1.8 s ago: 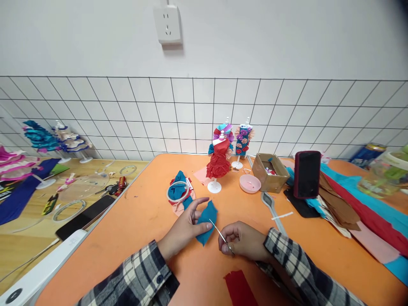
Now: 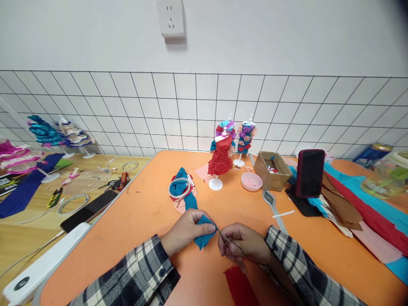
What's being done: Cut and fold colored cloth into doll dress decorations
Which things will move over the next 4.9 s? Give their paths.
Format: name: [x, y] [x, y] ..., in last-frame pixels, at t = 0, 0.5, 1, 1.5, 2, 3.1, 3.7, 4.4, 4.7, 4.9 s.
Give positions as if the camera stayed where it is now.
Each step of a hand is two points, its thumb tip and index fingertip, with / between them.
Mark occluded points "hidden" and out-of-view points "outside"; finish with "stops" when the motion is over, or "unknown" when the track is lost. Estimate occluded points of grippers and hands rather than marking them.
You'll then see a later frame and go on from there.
small teal cloth piece: [205, 233] [208, 228] [210, 235] [210, 229] [211, 232] [204, 221] [190, 222] [208, 224] [207, 220] [207, 220]
small metal scissors: [228, 241] [226, 238] [228, 242] [227, 237] [227, 238] [232, 213] [232, 216] hidden hidden hidden
long teal cloth strip: [191, 202] [191, 202] [191, 202] [191, 202] [191, 202] [191, 202] [191, 202] [191, 215] [193, 218] [193, 214]
left hand: [217, 229]/[213, 232] [216, 225]/[214, 231] [220, 234]/[215, 240] [216, 224]/[221, 216] [219, 224]/[214, 235] [211, 207]/[210, 223] [204, 214]/[202, 212] [191, 200]/[193, 192] [191, 201]/[188, 185] [177, 193]/[178, 186]
right hand: [230, 250]/[221, 255] [229, 249]/[220, 251] [229, 250]/[222, 255] [227, 246]/[224, 245] [227, 247]/[222, 248] [230, 224]/[234, 218] [235, 229]/[239, 224] [216, 210]/[215, 208] [195, 201]/[194, 189] [196, 194]/[196, 185]

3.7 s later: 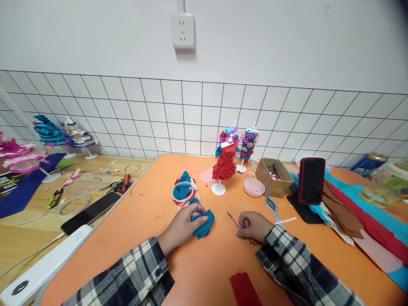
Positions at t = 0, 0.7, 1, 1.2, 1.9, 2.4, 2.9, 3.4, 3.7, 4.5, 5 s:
small teal cloth piece: [204, 224] [218, 228] [219, 223] [219, 223] [219, 223] [219, 223] [248, 213] [238, 207] [227, 209] stops
small metal scissors: [235, 221] hidden hidden hidden hidden [251, 206] stops
red cloth piece: [244, 290] [244, 290] [244, 290] [244, 290] [244, 290] [244, 290] [236, 265] [239, 243] [236, 246] [227, 229] [227, 229]
long teal cloth strip: [194, 202] [198, 219] [200, 222] [199, 219] [197, 221] [201, 216] stops
left hand: [210, 218]/[207, 217] [196, 204]/[198, 196] [196, 204]/[193, 189] [182, 196]/[184, 190] [181, 204]/[190, 204] [197, 225]/[201, 222] [232, 281]/[234, 262] [234, 254]/[233, 237] [235, 266]/[230, 257] [228, 247]/[227, 248] [226, 244]/[225, 248]
right hand: [239, 235]/[242, 229] [220, 215]/[219, 213] [200, 205]/[199, 193] [201, 198]/[200, 189] [195, 212]/[191, 208] [230, 229]/[226, 227] [248, 220]/[243, 220] [237, 219]/[232, 219] [237, 232]/[232, 232] [230, 244]/[229, 249] [231, 242]/[229, 247]

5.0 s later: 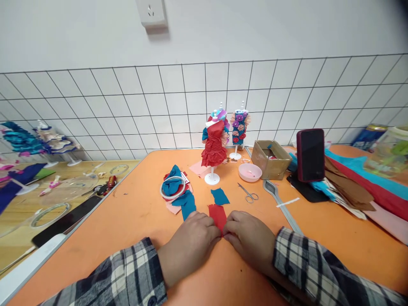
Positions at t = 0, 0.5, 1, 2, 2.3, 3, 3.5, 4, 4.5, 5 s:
small teal cloth piece: [220, 197] [220, 197] [220, 197] [220, 197] [220, 197] [220, 197] [216, 211] [220, 215] [221, 215] [223, 218]
red cloth piece: [218, 218] [218, 219] [220, 220] [222, 224] [221, 226] [227, 234] [223, 227] stops
right hand: [226, 233]/[226, 239] [227, 233]/[227, 239] [228, 234]/[227, 239] [227, 232]/[228, 235] [227, 231]/[227, 235] [226, 224]/[222, 219] [226, 229]/[221, 234] [226, 232]/[224, 233] [227, 229]/[225, 232] [227, 228]/[226, 232]

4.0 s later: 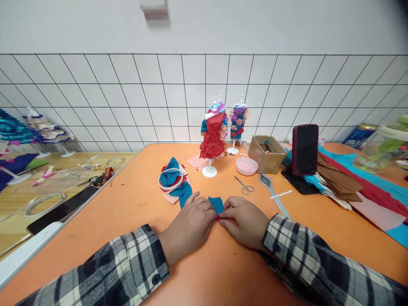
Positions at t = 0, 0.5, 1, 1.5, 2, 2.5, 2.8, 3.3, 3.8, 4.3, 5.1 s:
small teal cloth piece: [216, 205] [217, 205] [219, 208] [218, 210] [219, 212] [217, 215] [218, 216] [217, 212] [217, 209] [216, 206] [212, 197]
red cloth piece: [219, 218] [219, 218] [219, 218] [219, 218] [219, 217] [219, 217] [219, 217] [220, 220] [220, 221] [220, 206] [216, 197]
left hand: [216, 218]/[217, 224] [216, 220]/[216, 224] [219, 220]/[217, 224] [219, 219]/[218, 223] [217, 217]/[218, 221] [216, 215]/[217, 221] [216, 216]/[217, 222] [218, 221]/[219, 220] [217, 220]/[218, 224] [212, 209]/[213, 213] [211, 202]/[211, 207]
right hand: [221, 220]/[219, 221] [223, 218]/[220, 220] [222, 217]/[222, 221] [222, 216]/[221, 220] [222, 217]/[222, 220] [222, 216]/[221, 219] [222, 217]/[218, 217] [223, 219]/[221, 221] [222, 219]/[221, 223] [247, 194]/[245, 194] [243, 187]/[241, 190]

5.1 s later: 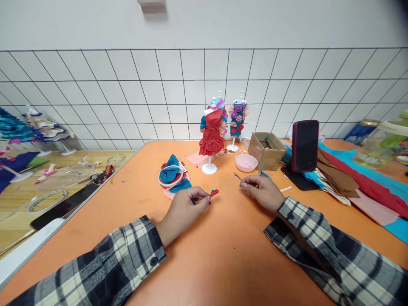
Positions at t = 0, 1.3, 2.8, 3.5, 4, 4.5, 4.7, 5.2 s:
small teal cloth piece: [212, 193] [220, 195] [220, 199] [224, 203] [224, 202] [229, 218] [228, 227] [225, 216]
red cloth piece: [215, 193] [222, 197] [223, 199] [227, 205] [227, 205] [230, 226] [227, 233] [225, 217]
thin white twist tie: [241, 180] [218, 217] [219, 213] [220, 210] hidden hidden hidden [222, 211]
left hand: [210, 198]/[210, 203] [214, 201]/[217, 204] [214, 206]/[218, 209] [217, 211]/[222, 214] [218, 204]/[222, 208] [220, 216]/[226, 221] [219, 220]/[228, 225] [217, 216]/[222, 220]
right hand: [242, 183]/[240, 187] [216, 210]/[221, 219] [223, 202]/[219, 211] [217, 211]/[222, 215] [223, 205]/[219, 209] [225, 217]/[221, 211] [224, 212]/[223, 206] [226, 211]/[221, 211]

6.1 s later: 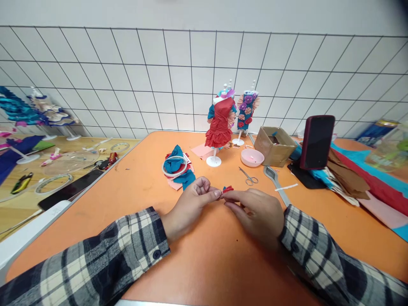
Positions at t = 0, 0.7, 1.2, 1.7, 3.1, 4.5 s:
small teal cloth piece: [225, 190] [231, 195] [233, 192] [230, 194] [229, 193] hidden
red cloth piece: [229, 190] [233, 192] [231, 188] [229, 190] [232, 196] [231, 201]
left hand: [222, 192]/[208, 190] [224, 192]/[217, 190] [228, 197]/[225, 194] [225, 197]/[227, 201] [226, 204]/[225, 196] [219, 203]/[223, 205]
right hand: [228, 202]/[223, 198] [227, 202]/[221, 188] [228, 198]/[224, 191] [228, 199]/[224, 193] [225, 199]/[227, 198] [226, 203]/[231, 203]

